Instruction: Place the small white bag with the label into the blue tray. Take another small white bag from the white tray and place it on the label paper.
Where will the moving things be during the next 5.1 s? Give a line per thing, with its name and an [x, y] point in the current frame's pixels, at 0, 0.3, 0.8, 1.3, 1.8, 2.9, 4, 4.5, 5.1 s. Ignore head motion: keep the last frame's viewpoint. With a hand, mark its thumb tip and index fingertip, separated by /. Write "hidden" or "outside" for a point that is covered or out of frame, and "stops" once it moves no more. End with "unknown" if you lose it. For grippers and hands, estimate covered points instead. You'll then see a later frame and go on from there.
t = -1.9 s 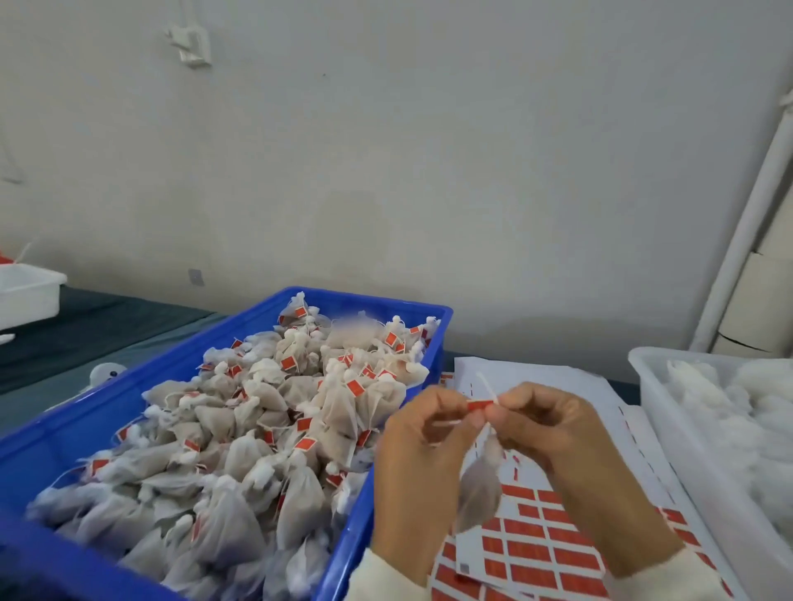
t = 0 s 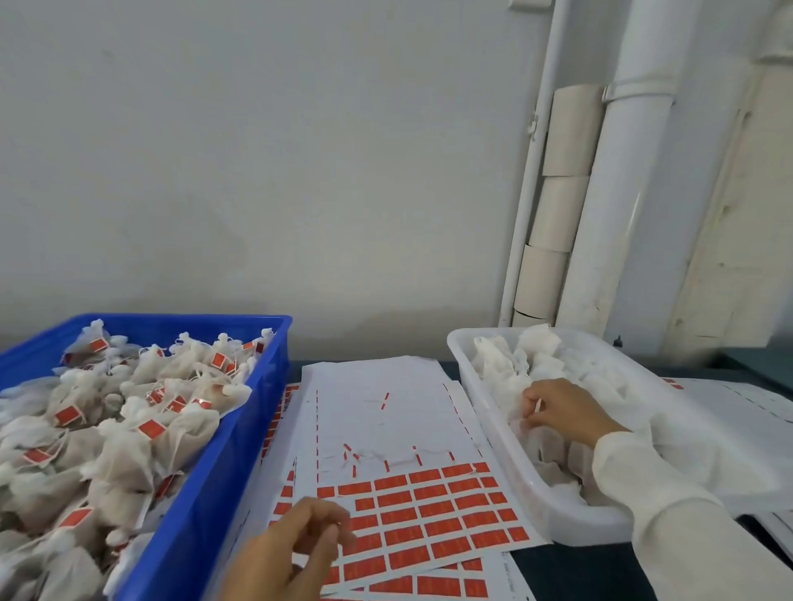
small white drawstring bag: hidden [542, 439] [544, 431] [465, 428] [366, 493] [355, 505] [348, 496] [352, 504] [361, 521]
left hand: [340, 520]/[348, 512] [346, 481]/[354, 480] [375, 471]/[387, 472] [442, 447]/[436, 405] [339, 481]/[347, 489] [368, 455]/[361, 457] [362, 457]/[353, 462] [363, 456]/[350, 451] [382, 480]/[378, 473]
right hand: [524, 428]/[528, 424] [531, 427]/[537, 426] [537, 399]/[538, 403] [452, 382]/[449, 384] [386, 449]/[389, 467] [405, 456]/[404, 468] [361, 541]/[356, 533] [392, 561]/[386, 528] [368, 480]/[361, 488]

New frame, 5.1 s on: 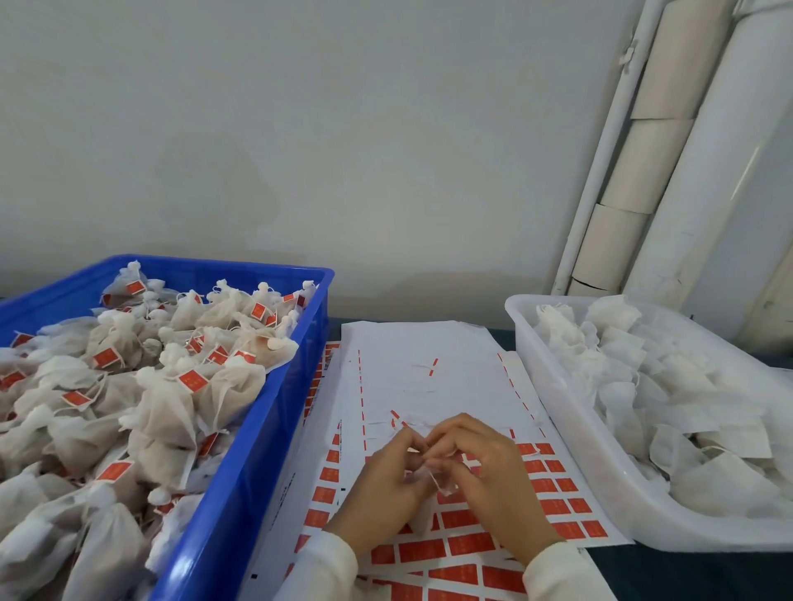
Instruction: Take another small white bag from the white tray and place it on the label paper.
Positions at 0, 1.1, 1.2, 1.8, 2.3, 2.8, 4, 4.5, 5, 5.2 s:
small white drawstring bag: [420, 499] [419, 483] [417, 484] [414, 487] stops
left hand: [442, 457]/[439, 448] [426, 438]/[416, 425] [431, 440]/[428, 431] [410, 434]/[413, 435] [418, 438]/[419, 442] [424, 443]/[424, 443] [417, 440]/[415, 440] [392, 431]/[406, 435] [397, 430]/[406, 441] [399, 431]/[407, 445]
right hand: [428, 456]/[421, 464] [433, 453]/[426, 459] [431, 454]/[425, 457] [424, 467]/[423, 465] [436, 453]/[425, 448] [430, 456]/[425, 462] [429, 453]/[431, 461] [426, 469]/[427, 461] [432, 465]/[429, 456] [433, 465]/[439, 453]

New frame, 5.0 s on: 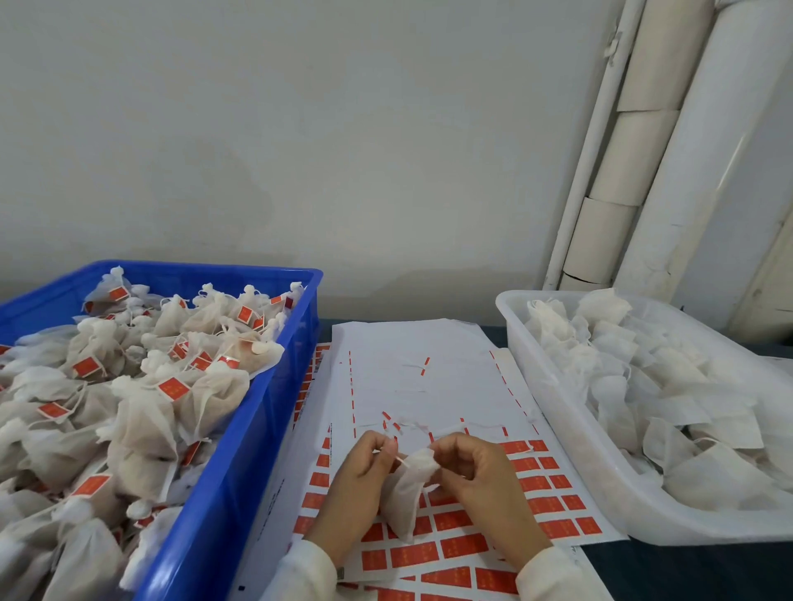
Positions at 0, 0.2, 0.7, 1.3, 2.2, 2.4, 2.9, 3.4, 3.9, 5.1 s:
small white drawstring bag: [404, 494] [401, 494] [400, 492] [407, 498] [416, 504] [413, 505] [409, 506] [419, 510] [408, 494] [397, 499]
left hand: [387, 432]/[396, 442] [389, 433]/[397, 447] [389, 432]/[395, 447] [399, 442]/[404, 455] [409, 447]/[406, 457] [404, 449]/[413, 459] [404, 434]/[408, 435] [440, 466]/[434, 452] [409, 451]/[412, 453] [407, 453]/[405, 459]
right hand: [424, 466]/[420, 457] [424, 466]/[430, 454] [419, 459]/[403, 456] [410, 460]/[402, 455] [419, 459]/[402, 458] [410, 462]/[402, 457] [423, 463]/[415, 472] [431, 457]/[422, 470] [449, 441]/[450, 453] [448, 446]/[462, 458]

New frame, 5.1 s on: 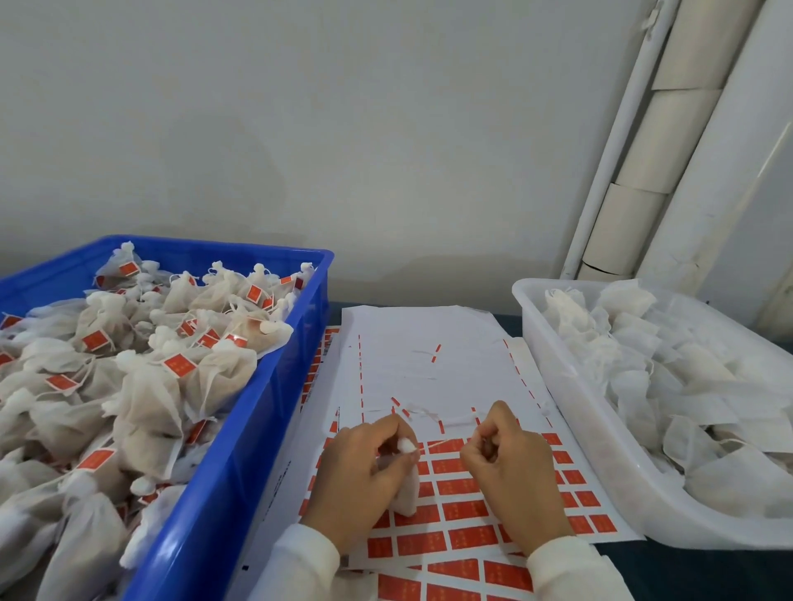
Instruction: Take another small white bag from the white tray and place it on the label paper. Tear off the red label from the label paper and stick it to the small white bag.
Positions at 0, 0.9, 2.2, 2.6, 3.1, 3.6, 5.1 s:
small white drawstring bag: [405, 487] hidden [324, 537] stops
red label: hidden [386, 477] [386, 477] [389, 457] [386, 454] [378, 460] [414, 450]
left hand: [417, 441]/[414, 447] [335, 433]/[327, 428] [383, 481]/[382, 456] [389, 472]/[388, 456] [387, 469]/[382, 456] [384, 462]/[373, 467] [369, 456]/[357, 463]
right hand: [458, 436]/[474, 448] [408, 455]/[407, 434] [373, 487]/[389, 467] [382, 484]/[396, 484] [393, 456]/[398, 471] [379, 465]/[389, 471] [438, 444]/[432, 455]

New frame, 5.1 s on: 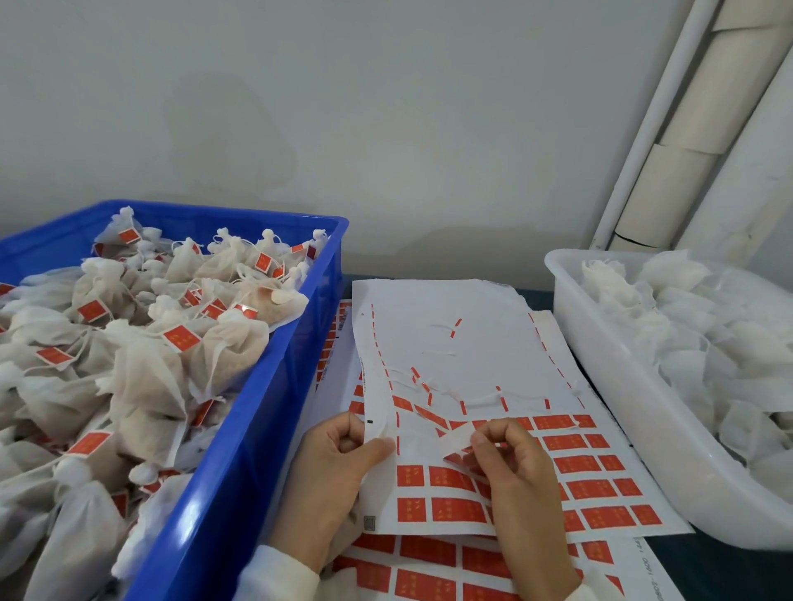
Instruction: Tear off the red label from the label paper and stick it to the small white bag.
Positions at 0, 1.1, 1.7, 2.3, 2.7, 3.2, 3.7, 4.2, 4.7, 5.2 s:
small white drawstring bag: [347, 533] [421, 469] [430, 483] [428, 497] [440, 502] [432, 498] stops
red label: [458, 440] [490, 411] [527, 397] [518, 389] [494, 404] [454, 403] [447, 405] stops
left hand: [394, 441]/[382, 448] [421, 405]/[450, 412] [470, 418]/[468, 430] [472, 418]/[471, 423] [457, 400]/[455, 397] [452, 388]/[462, 388] [444, 383]/[458, 384] [443, 381]/[451, 380] stops
right hand: [471, 428]/[465, 440] [432, 494]/[419, 452] [555, 391]/[463, 422] [544, 387]/[478, 398] [508, 408]/[495, 408] [468, 407]/[443, 395] [460, 408]/[443, 401] [464, 411]/[445, 402] [466, 410]/[452, 403] [465, 408]/[455, 406]

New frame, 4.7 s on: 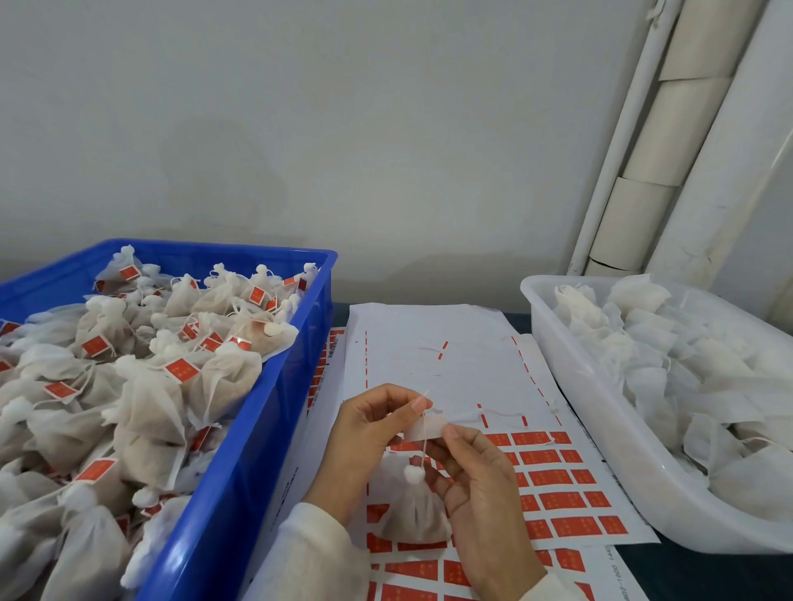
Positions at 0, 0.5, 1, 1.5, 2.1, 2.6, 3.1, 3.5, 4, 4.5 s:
small white drawstring bag: [414, 511] [414, 509] [410, 509] [400, 512] [399, 514] [414, 509] [417, 507] [420, 504] [436, 485] [448, 488]
red label: [425, 426] [427, 424] [417, 432] [415, 428] [412, 431] [418, 435] [431, 431] [431, 429] [441, 415] [457, 390]
left hand: [419, 399]/[426, 400] [420, 397]/[425, 401] [427, 403]/[430, 404] [422, 406]/[421, 409] [419, 404]/[419, 410] [426, 403]/[428, 406] [432, 421]/[428, 412] [427, 424]/[427, 421] [446, 434]/[451, 440] [450, 444]/[443, 436]
right hand: [444, 430]/[431, 423] [444, 428]/[435, 427] [424, 429]/[430, 435] [408, 435]/[419, 438] [406, 434]/[417, 430] [432, 411]/[426, 421] [435, 416]/[432, 429] [430, 427]/[430, 439] [446, 413]/[444, 428] [468, 398]/[456, 411]

